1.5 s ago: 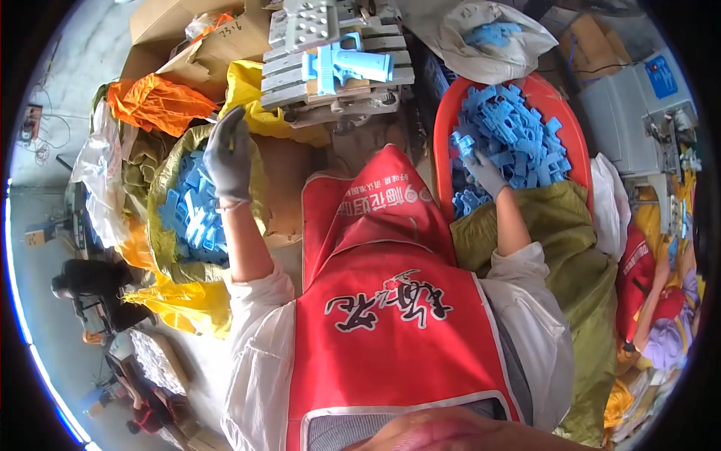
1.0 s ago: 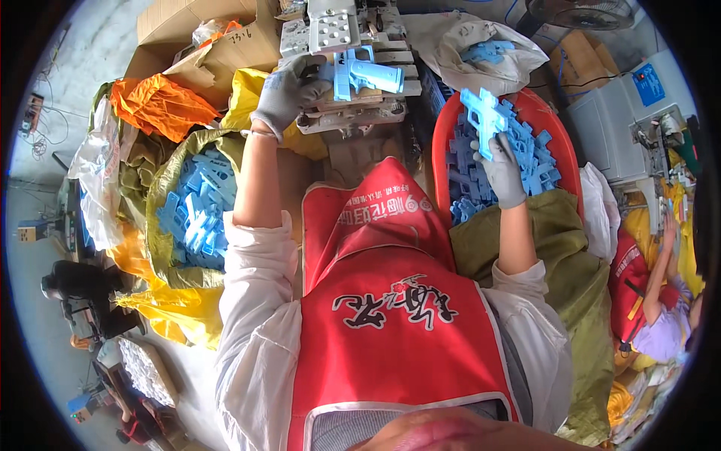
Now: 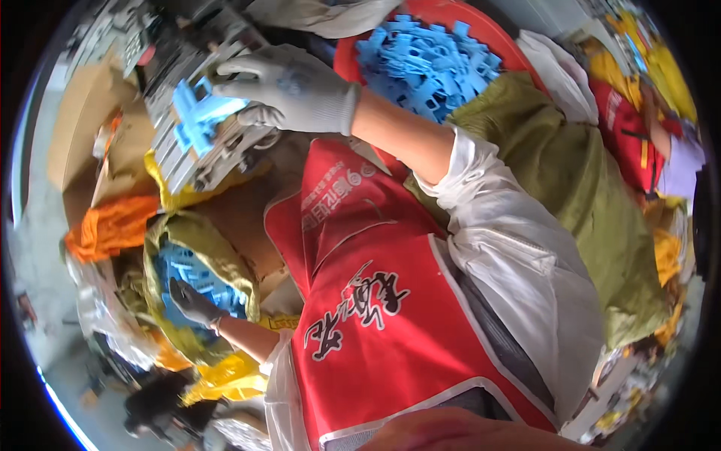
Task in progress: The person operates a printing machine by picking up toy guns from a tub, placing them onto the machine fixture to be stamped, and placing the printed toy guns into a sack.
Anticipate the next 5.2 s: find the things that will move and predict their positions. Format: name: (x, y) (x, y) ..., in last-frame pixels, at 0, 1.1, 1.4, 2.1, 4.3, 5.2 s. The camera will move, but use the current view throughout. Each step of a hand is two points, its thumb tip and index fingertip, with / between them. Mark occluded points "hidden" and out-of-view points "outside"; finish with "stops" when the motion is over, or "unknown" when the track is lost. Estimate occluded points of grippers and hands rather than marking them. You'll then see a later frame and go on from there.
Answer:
blue toy gun: (203, 113) (209, 109) (209, 109) (215, 103) hidden hidden
blue toy gun: hidden hidden hidden (389, 49) (222, 103) (193, 109)
left hand: (179, 283)/(172, 279) (194, 253)/(191, 247) (195, 253)/(191, 245) (194, 138)/(180, 122) (197, 249)/(193, 241) (177, 163)/(161, 150)
right hand: (251, 106)/(225, 89) (410, 70)/(412, 63) (393, 109)/(392, 95) (402, 75)/(398, 61) (396, 88)/(395, 69) (305, 66)/(295, 39)

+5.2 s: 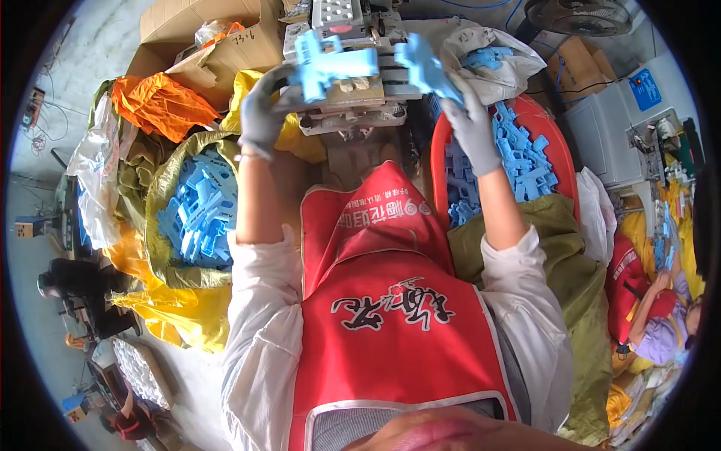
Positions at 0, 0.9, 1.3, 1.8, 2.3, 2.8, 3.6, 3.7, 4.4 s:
blue toy gun: (426, 68) (359, 77) (359, 77) (359, 77) (359, 77) (358, 68) hidden hidden hidden
blue toy gun: hidden hidden hidden hidden (478, 179) (484, 97) (364, 75) stops
left hand: (298, 91)/(291, 72) (175, 226)/(168, 224) (216, 191)/(213, 186) (227, 195)/(225, 188) (256, 152)/(255, 142) (326, 86)/(323, 66) (184, 211)/(179, 208) (192, 205)/(187, 201) (230, 183)/(230, 176)
right hand: (445, 100)/(448, 77) (493, 129)/(496, 118) (459, 170)/(461, 160) (465, 160)/(465, 151) (479, 190)/(478, 187) (500, 121)/(484, 112) (409, 80)/(393, 57) (463, 106)/(454, 90) (487, 177)/(482, 172)

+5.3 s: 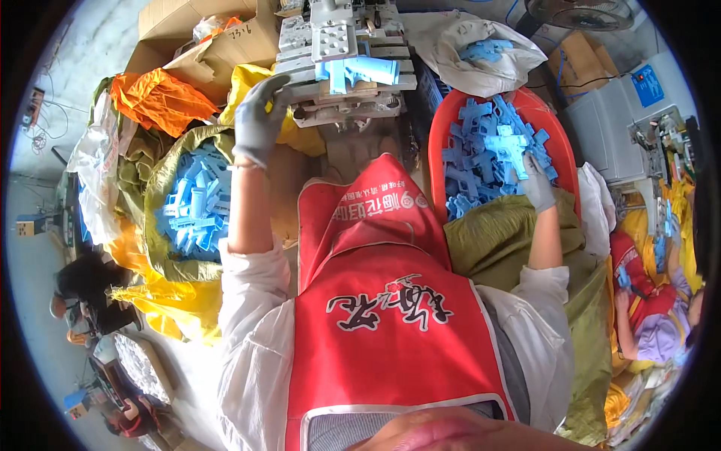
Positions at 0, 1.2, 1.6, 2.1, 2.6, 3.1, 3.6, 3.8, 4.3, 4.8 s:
blue toy gun: (509, 148) (347, 65) (352, 67) (352, 67) (352, 67) (355, 69) (292, 72) (230, 124) hidden hidden
blue toy gun: hidden hidden hidden hidden (470, 177) (473, 122) (375, 61) (352, 67) stops
left hand: (284, 93)/(284, 77) (174, 211)/(170, 211) (171, 213)/(164, 212) (203, 195)/(200, 189) (229, 158)/(229, 150) (311, 84)/(309, 65) (271, 101)/(263, 88) (223, 152)/(215, 143) (178, 218)/(169, 214) (192, 196)/(188, 190)
right hand: (520, 158)/(515, 156) (377, 79)/(359, 62) (472, 126)/(475, 115) (476, 158)/(485, 147) (480, 179)/(480, 167) (492, 149)/(491, 135) (416, 80)/(410, 63) (383, 76)/(378, 63) (482, 103)/(484, 92) (469, 164)/(475, 159)

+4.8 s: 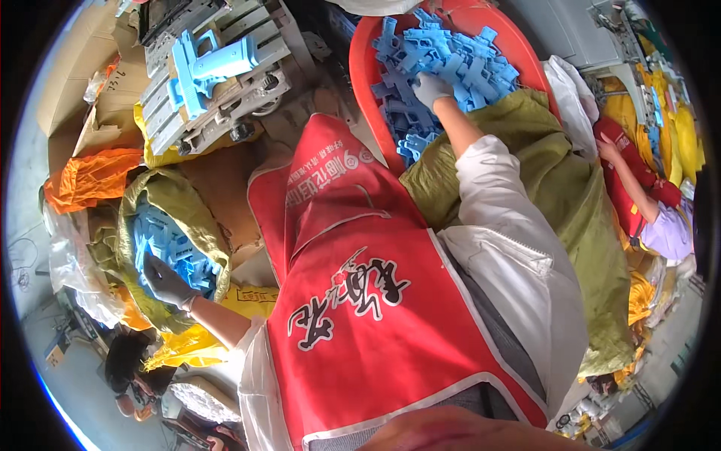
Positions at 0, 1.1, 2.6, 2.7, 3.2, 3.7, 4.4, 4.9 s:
blue toy gun: (205, 69) (205, 69) (124, 243) (121, 251) hidden hidden hidden hidden
blue toy gun: hidden hidden (208, 59) (207, 62) (206, 68) (206, 68) (206, 68) (154, 92)
blue toy gun: hidden hidden hidden hidden hidden hidden (420, 70) (315, 0)
left hand: (152, 260)/(147, 255) (163, 242)/(158, 234) (142, 261)/(135, 260) (141, 268)/(135, 269) (151, 255)/(147, 252) (159, 233)/(155, 228) (158, 159)/(150, 145) (151, 126)/(137, 113)
right hand: (413, 88)/(418, 80) (444, 92)/(440, 75) (247, 64)/(208, 53) (255, 71)/(218, 51) (458, 69)/(460, 61) (439, 98)/(444, 78) (424, 95)/(430, 69) (334, 30)/outside

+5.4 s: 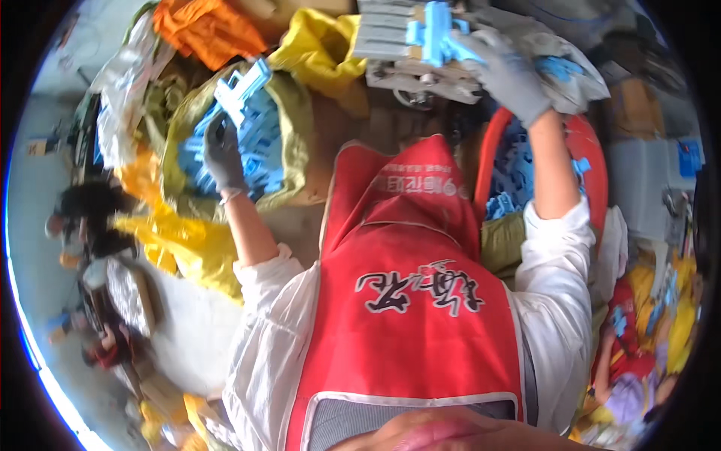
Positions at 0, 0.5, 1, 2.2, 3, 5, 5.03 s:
blue toy gun: (443, 37) (418, 37) (418, 37) (402, 17) hidden hidden hidden
blue toy gun: hidden hidden hidden (524, 66) (443, 43) (438, 39) (437, 36)
left hand: (229, 124)/(221, 115) (208, 142)/(202, 133) (260, 111)/(258, 102) (366, 34)/(366, 17) (213, 141)/(208, 132) (404, 42)/(406, 24) (400, 41)/(400, 22)
right hand: (469, 61)/(456, 33) (557, 153)/(562, 146) (516, 172)/(516, 155) (549, 101)/(551, 85) (536, 112)/(545, 93) (546, 136)/(552, 118) (540, 129)/(547, 110)

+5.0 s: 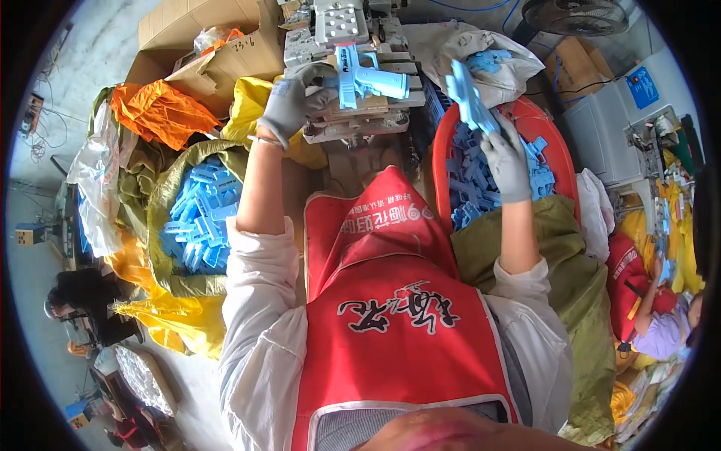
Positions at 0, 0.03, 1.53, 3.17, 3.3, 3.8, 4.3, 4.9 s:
blue toy gun: (469, 99) (461, 92) (318, 80) (248, 128) (214, 164) hidden hidden hidden
blue toy gun: hidden hidden hidden (371, 75) (357, 80) stops
left hand: (331, 93)/(330, 74) (328, 93)/(324, 75) (202, 207)/(195, 202) (235, 155)/(227, 143) (207, 196)/(199, 189) (179, 225)/(172, 220) (226, 161)/(224, 153) (261, 131)/(259, 119)
right hand: (489, 135)/(491, 116) (481, 131)/(483, 110) (521, 188)/(516, 184) (397, 93)/(389, 67) (389, 97)/(373, 75) (505, 136)/(507, 126) (483, 157)/(490, 166) (494, 175)/(486, 172)

